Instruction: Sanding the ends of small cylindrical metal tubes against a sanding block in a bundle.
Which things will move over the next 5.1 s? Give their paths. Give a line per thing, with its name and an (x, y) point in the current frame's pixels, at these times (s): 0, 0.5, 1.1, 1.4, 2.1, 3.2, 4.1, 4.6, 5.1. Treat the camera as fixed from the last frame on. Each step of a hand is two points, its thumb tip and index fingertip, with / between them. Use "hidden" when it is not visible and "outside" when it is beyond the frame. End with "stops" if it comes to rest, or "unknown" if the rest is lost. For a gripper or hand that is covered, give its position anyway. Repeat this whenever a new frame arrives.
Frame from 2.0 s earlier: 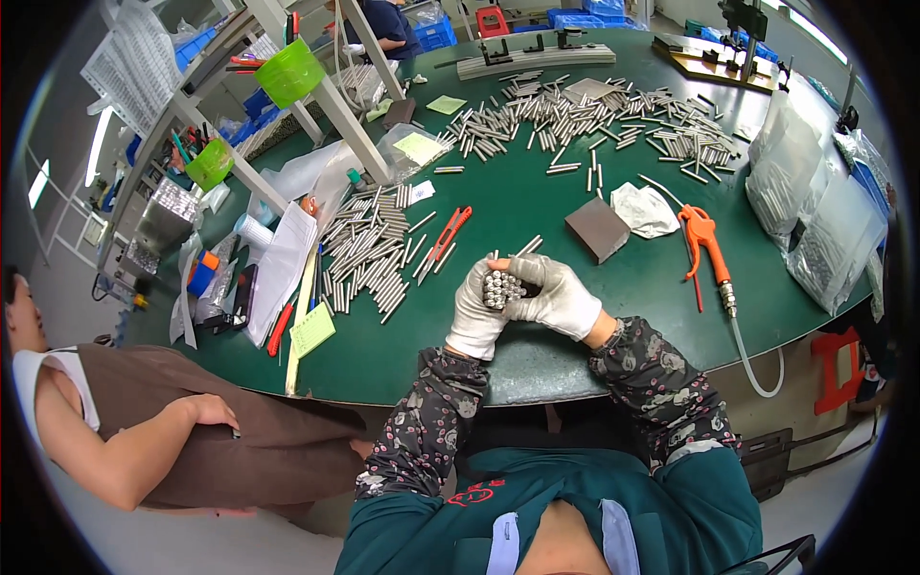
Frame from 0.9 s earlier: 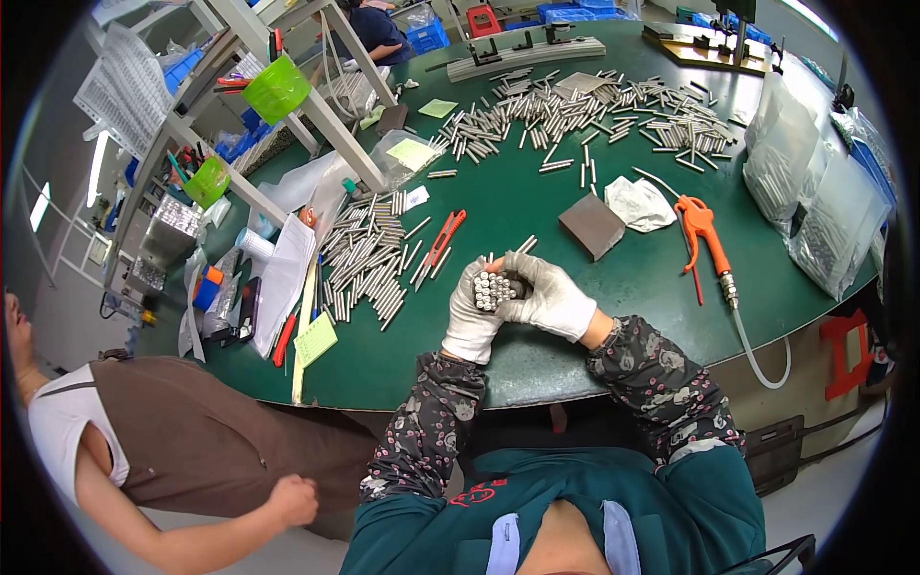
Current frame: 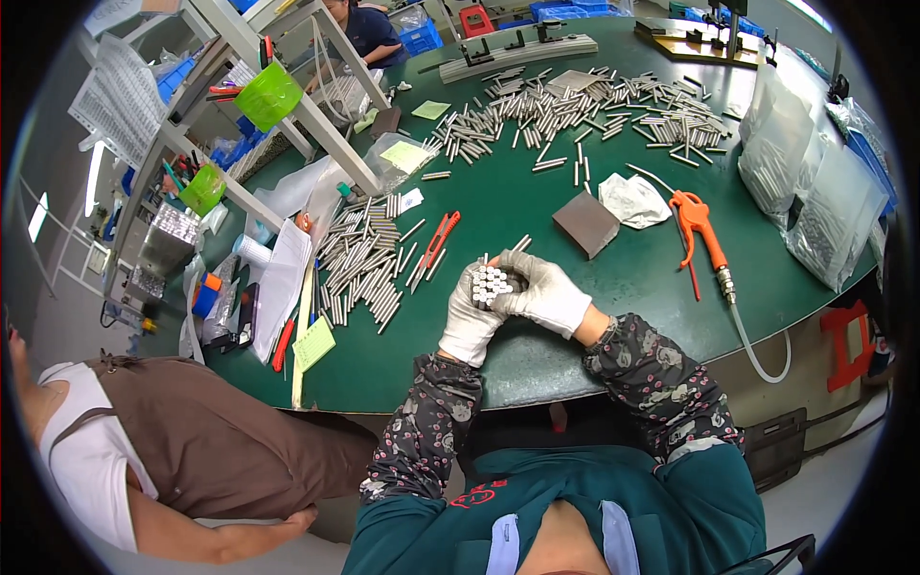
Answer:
left hand: (509, 295)/(494, 264) (515, 295)/(499, 263) (515, 295)/(498, 264) (516, 298)/(499, 263) (511, 293)/(490, 267) (505, 309)/(508, 273) (506, 297)/(495, 276) (523, 307)/(506, 272) (526, 308)/(512, 271)
right hand: (489, 307)/(489, 269) (490, 303)/(491, 268) (491, 301)/(490, 266) (490, 302)/(491, 269) (495, 306)/(490, 254) (493, 319)/(473, 259) (522, 273)/(518, 241) (498, 296)/(495, 280) (502, 283)/(505, 270)

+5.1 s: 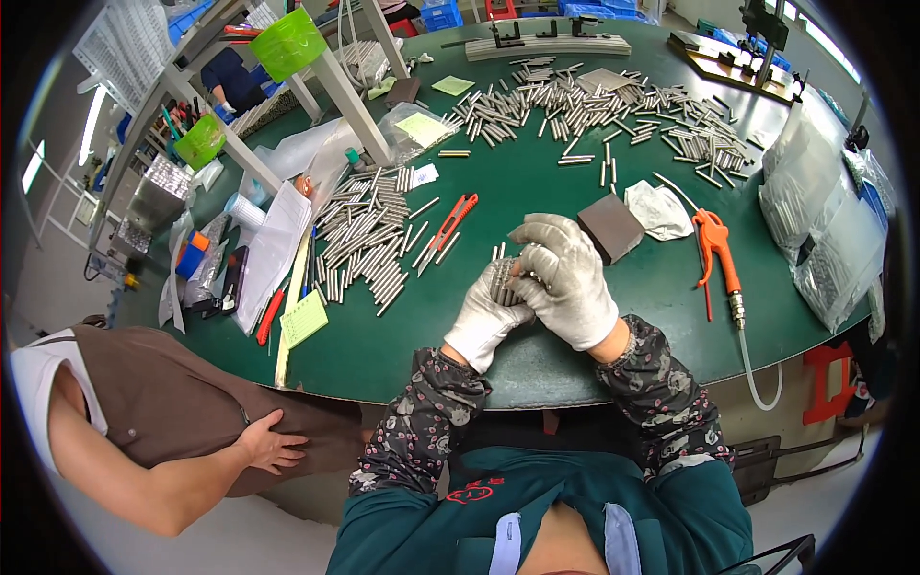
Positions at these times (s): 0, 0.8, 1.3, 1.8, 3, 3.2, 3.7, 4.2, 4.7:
bundle of small metal tubes: (505, 282) (488, 275) (486, 269) (484, 269) (488, 277) (490, 279) (505, 287) (515, 291) (517, 291)
brown sanding block: (611, 227) (525, 239) (542, 214) (513, 231) (528, 249) (560, 221) (571, 215) (577, 211) (599, 217)
left hand: (539, 306)/(529, 265) (514, 289)/(504, 264) (517, 289)/(512, 261) (512, 284)/(504, 262) (522, 297)/(511, 269) (521, 302)/(508, 270) (531, 321)/(519, 268) (537, 324)/(523, 264) (535, 324)/(526, 272)
right hand: (523, 279)/(529, 265) (536, 274)/(534, 216) (527, 259)/(526, 211) (516, 270)/(507, 224) (542, 272)/(534, 230) (554, 256)/(550, 214) (561, 248)/(559, 216) (555, 251)/(550, 223) (588, 230)/(599, 207)

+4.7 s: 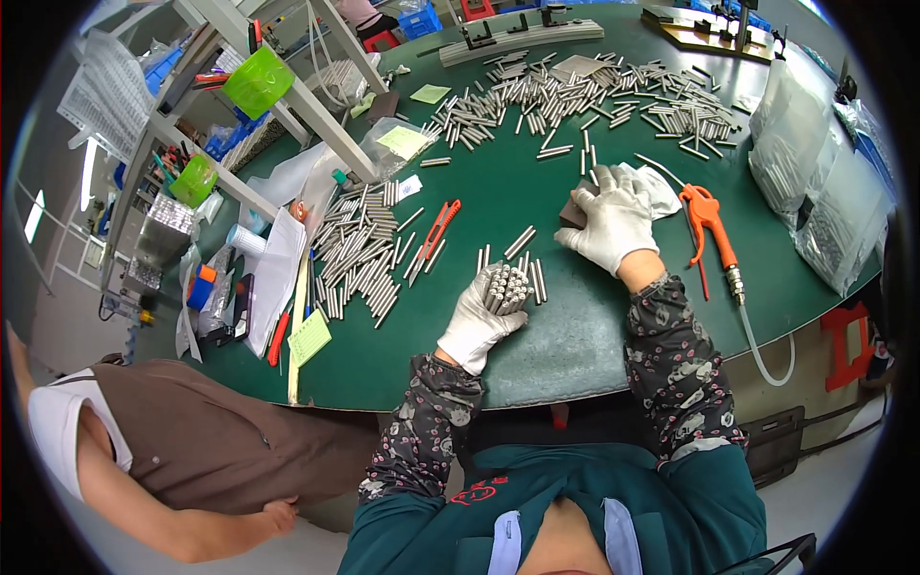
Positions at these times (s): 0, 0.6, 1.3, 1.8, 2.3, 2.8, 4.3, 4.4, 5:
bundle of small metal tubes: (506, 290) (497, 291) (498, 296) (496, 295) (489, 291) (484, 283) (484, 276) stops
brown sanding block: (581, 207) (591, 218) (591, 218) (591, 218) (591, 218) (591, 218) (512, 231) (513, 227) (553, 201)
left hand: (527, 321)/(514, 270) (528, 314)/(510, 267) (529, 316)/(511, 269) (527, 318)/(509, 269) (524, 314)/(502, 265) (516, 302)/(490, 260) (497, 283)/(473, 251) (507, 289)/(478, 251) (505, 291)/(479, 254)
right hand: (570, 222)/(580, 197) (512, 309)/(494, 267) (511, 319)/(491, 271) (510, 316)/(490, 271) (506, 308)/(489, 271) (508, 296)/(491, 265) (523, 259)/(507, 217) (520, 269)/(502, 228) (553, 229)/(551, 189)

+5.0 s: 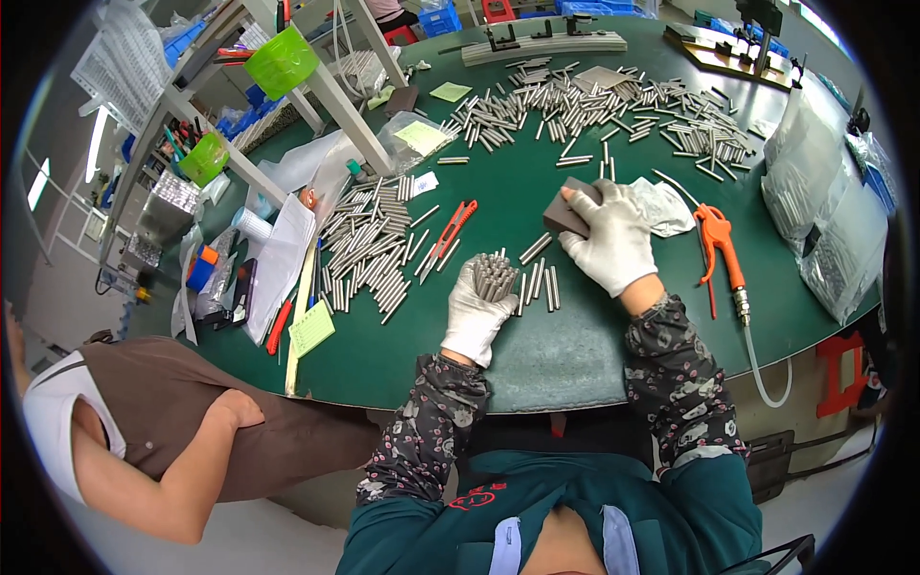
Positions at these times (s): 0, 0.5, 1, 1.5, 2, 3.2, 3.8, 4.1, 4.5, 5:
brown sanding block: (572, 208) (568, 211) (588, 220) (606, 225) stops
left hand: (515, 295)/(491, 255) (519, 295)/(496, 255) (518, 302)/(494, 257) (522, 302)/(495, 261) (519, 302)/(492, 263) (499, 284)/(487, 266) (519, 297)/(495, 264) stops
right hand: (569, 236)/(570, 196) (553, 255)/(547, 210) (580, 238)/(588, 201) (513, 296)/(509, 266) unknown

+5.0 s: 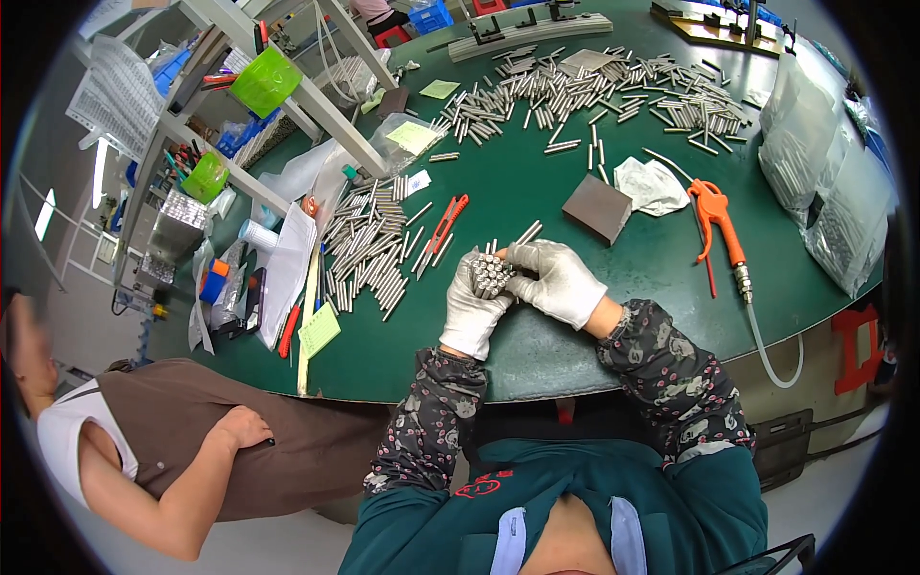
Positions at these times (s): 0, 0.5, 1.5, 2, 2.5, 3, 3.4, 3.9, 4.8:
bundle of small metal tubes: (490, 275) (490, 277) (493, 282) (496, 282) (554, 313) (544, 308) (548, 304) stops
brown sanding block: (597, 208) (597, 208) (597, 208) (597, 208) (597, 208) (597, 208) (597, 208) (597, 208) (579, 234)
left hand: (516, 288)/(490, 255) (513, 290)/(487, 252) (491, 269)/(486, 259) (529, 297)/(499, 261) (578, 334)/(561, 292) (571, 327)/(526, 249) (575, 322)/(515, 245) (579, 315)/(526, 239) (567, 316)/(527, 243)
right hand: (507, 283)/(500, 258) (509, 282)/(502, 258) (514, 283)/(504, 262) (516, 291)/(508, 265) (565, 326)/(563, 300) (559, 322)/(558, 295) (565, 318)/(562, 293) (571, 311)/(561, 287) (579, 275)/(569, 229)

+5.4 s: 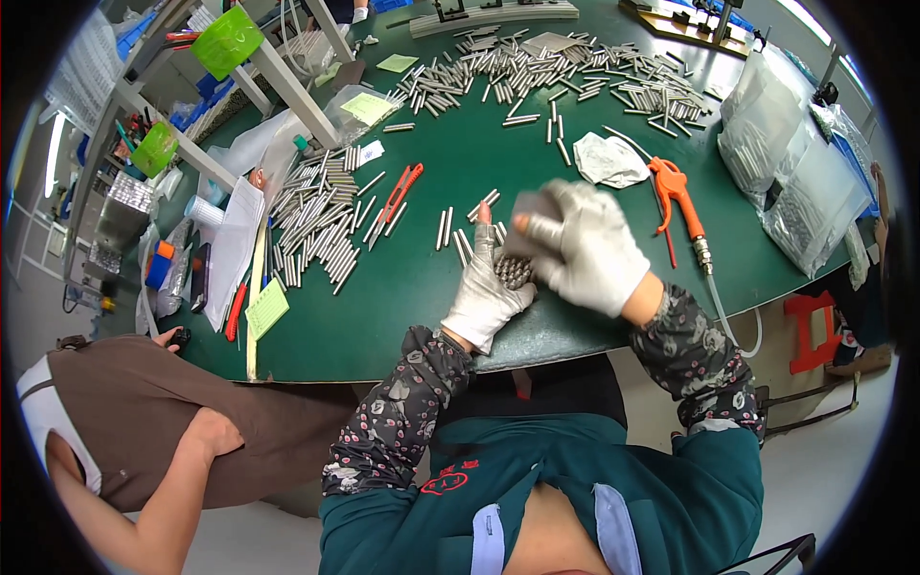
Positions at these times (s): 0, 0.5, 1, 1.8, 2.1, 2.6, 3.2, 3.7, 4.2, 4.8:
brown sanding block: (533, 227) (532, 232) (532, 236) (540, 218) (565, 195) (573, 212) (595, 224) (602, 234) stops
left hand: (535, 287)/(478, 205) (536, 280)/(475, 201) (532, 280)/(492, 208) (528, 283)/(474, 200) (540, 285)/(486, 202) (538, 291)/(490, 206) (532, 283)/(492, 205) (538, 295)/(484, 208) (524, 316)/(506, 228) (531, 301)/(501, 220)
right hand: (544, 256)/(531, 221) (548, 250)/(535, 212) (554, 257)/(539, 222) (548, 262)/(533, 224) (552, 247)/(540, 210) (564, 262)/(554, 225) (590, 252)/(590, 211) (517, 295)/(512, 251) (519, 293)/(513, 257) (508, 294)/(513, 263)

